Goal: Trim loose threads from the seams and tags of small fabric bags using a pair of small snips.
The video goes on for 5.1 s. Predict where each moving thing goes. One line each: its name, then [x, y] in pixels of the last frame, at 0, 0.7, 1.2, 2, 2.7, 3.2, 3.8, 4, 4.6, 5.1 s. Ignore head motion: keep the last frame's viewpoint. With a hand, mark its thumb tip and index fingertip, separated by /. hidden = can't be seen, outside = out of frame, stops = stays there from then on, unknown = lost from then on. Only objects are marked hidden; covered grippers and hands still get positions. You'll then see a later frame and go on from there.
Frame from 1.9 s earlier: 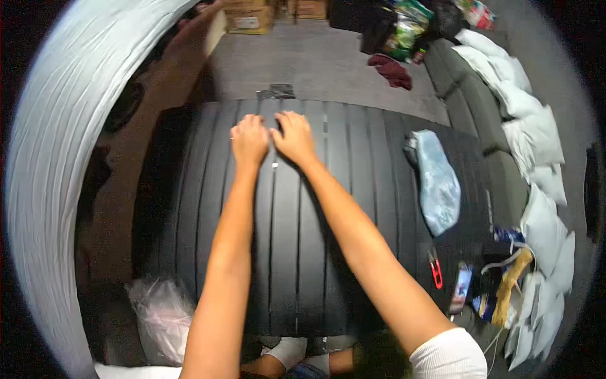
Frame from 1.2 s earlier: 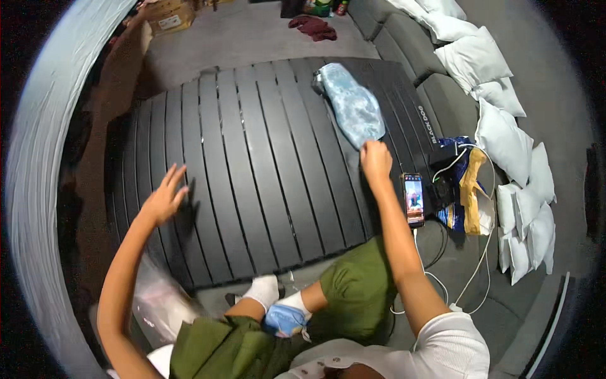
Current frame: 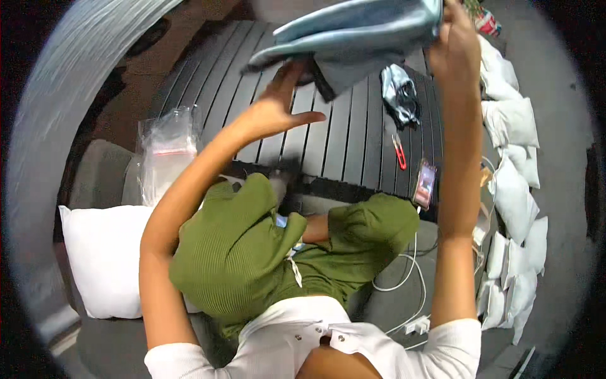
light blue fabric sleeve with black band: [365, 40] [377, 125] [360, 152] [338, 138] [313, 148] [313, 153] [313, 150] [314, 116] [301, 125] [320, 120]
left hand: [331, 108]/[320, 64] [250, 59]/[258, 59] unknown
right hand: [463, 0]/outside [402, 82]/[400, 89] [372, 126]/[380, 121] [346, 116]/[338, 102] [389, 124]/[389, 126] [388, 124]/[391, 127] [397, 123]/[398, 119] [414, 115]/[415, 109] [396, 127]/[393, 120] [405, 131]/[401, 107]

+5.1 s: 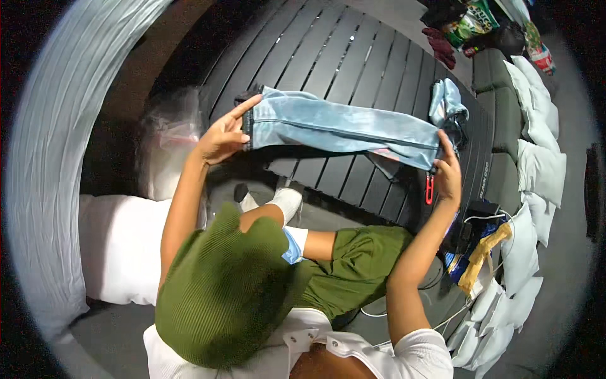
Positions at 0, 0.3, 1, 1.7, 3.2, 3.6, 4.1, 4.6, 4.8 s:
light blue fabric sleeve with black band: [343, 128] [331, 138] [335, 138] [348, 139] [343, 138] [335, 138] [336, 140] stops
red thread snips: [429, 186] [429, 186] [427, 192] hidden [333, 186] [334, 181] [352, 165] [355, 177] [371, 174]
left hand: [247, 144]/[259, 102] [255, 157]/[259, 102] [265, 148]/[279, 113] [290, 134]/[305, 116] [312, 172]/[314, 162] [309, 178]/[316, 172] [304, 174]/[318, 160] [297, 167]/[306, 141] [276, 152]/[288, 134]
right hand: [436, 163]/[438, 133] [435, 158]/[443, 149] [434, 175]/[437, 172] [301, 170]/[310, 164] [327, 162]/[327, 168] [327, 162]/[328, 168] [341, 156]/[339, 146] [352, 156]/[348, 148] [395, 138]/[392, 142]

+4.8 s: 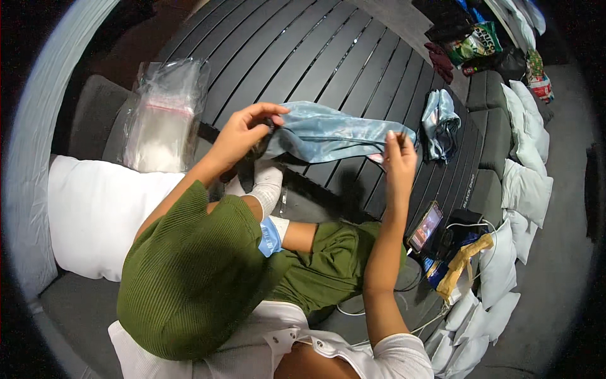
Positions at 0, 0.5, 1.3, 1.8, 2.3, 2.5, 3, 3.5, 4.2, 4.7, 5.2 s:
light blue fabric sleeve with black band: [331, 133] [328, 135] [324, 131] [301, 118] [285, 120] [284, 123] [291, 120] [311, 138] [306, 125] [331, 143] [342, 155]
red thread snips: [364, 161] [394, 161] [424, 162] [375, 165] [369, 169] [371, 168] [371, 173] [405, 167] [352, 153] [376, 159] [351, 162]
left hand: [272, 132]/[286, 115] [265, 156]/[273, 137] [236, 92]/[236, 98] [259, 92]/[257, 54] [333, 167]/[336, 165] [333, 181]/[331, 175] [332, 164]/[327, 166] [297, 131]/[304, 114] [247, 95]/[237, 86] [288, 119]/[301, 112] [307, 147]/[318, 117]
right hand: [388, 134]/[385, 138] [390, 121]/[388, 113] [417, 147]/[418, 152] [373, 164]/[364, 142] [349, 184]/[348, 156] [352, 176]/[359, 159] [352, 183]/[358, 168] [399, 150]/[404, 148] [350, 137]/[350, 142] [386, 131]/[377, 144] [354, 150]/[347, 150]

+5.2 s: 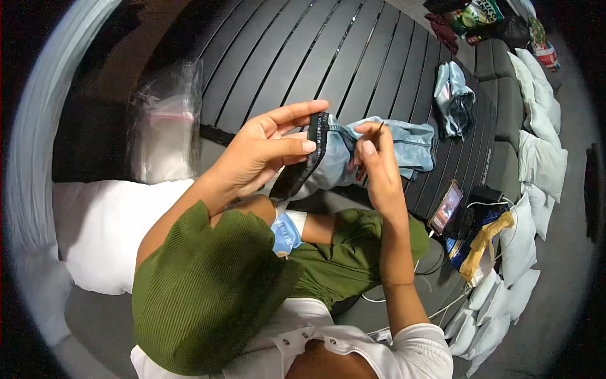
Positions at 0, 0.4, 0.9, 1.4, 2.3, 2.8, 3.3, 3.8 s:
light blue fabric sleeve with black band: [355, 147] [376, 142] [379, 143] [378, 142] [351, 148] [333, 141] [343, 161] [515, 149]
red thread snips: [365, 152] [362, 168] [357, 190] [351, 214] hidden hidden [412, 159] hidden
left hand: [315, 144]/[324, 107] [321, 155]/[328, 110] [319, 175]/[332, 122] [316, 181]/[332, 124] [290, 148]/[287, 82] [244, 96]/[243, 64] [359, 182]/[397, 108] unknown
right hand: [367, 139]/[360, 139] [349, 179]/[348, 135] [344, 191]/[330, 155] [340, 205]/[321, 173] [422, 143]/[427, 153] [422, 137]/[426, 143] [397, 187]/[378, 136] unknown

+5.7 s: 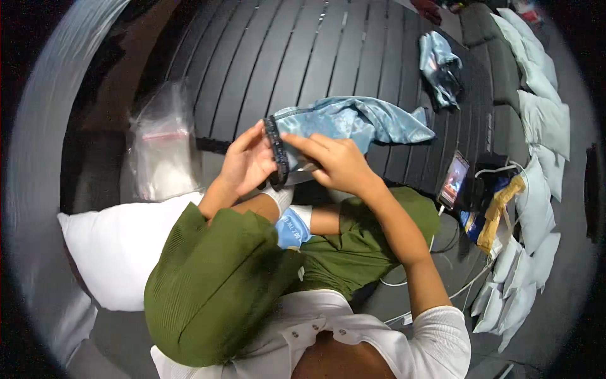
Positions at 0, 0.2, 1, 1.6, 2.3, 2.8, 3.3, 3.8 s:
red thread snips: [308, 168] [299, 174] [297, 185] stops
right hand: [320, 165]/[288, 134] [303, 172]/[278, 144] [303, 186]/[275, 171] [304, 187]/[286, 175] [304, 186]/[289, 175] stops

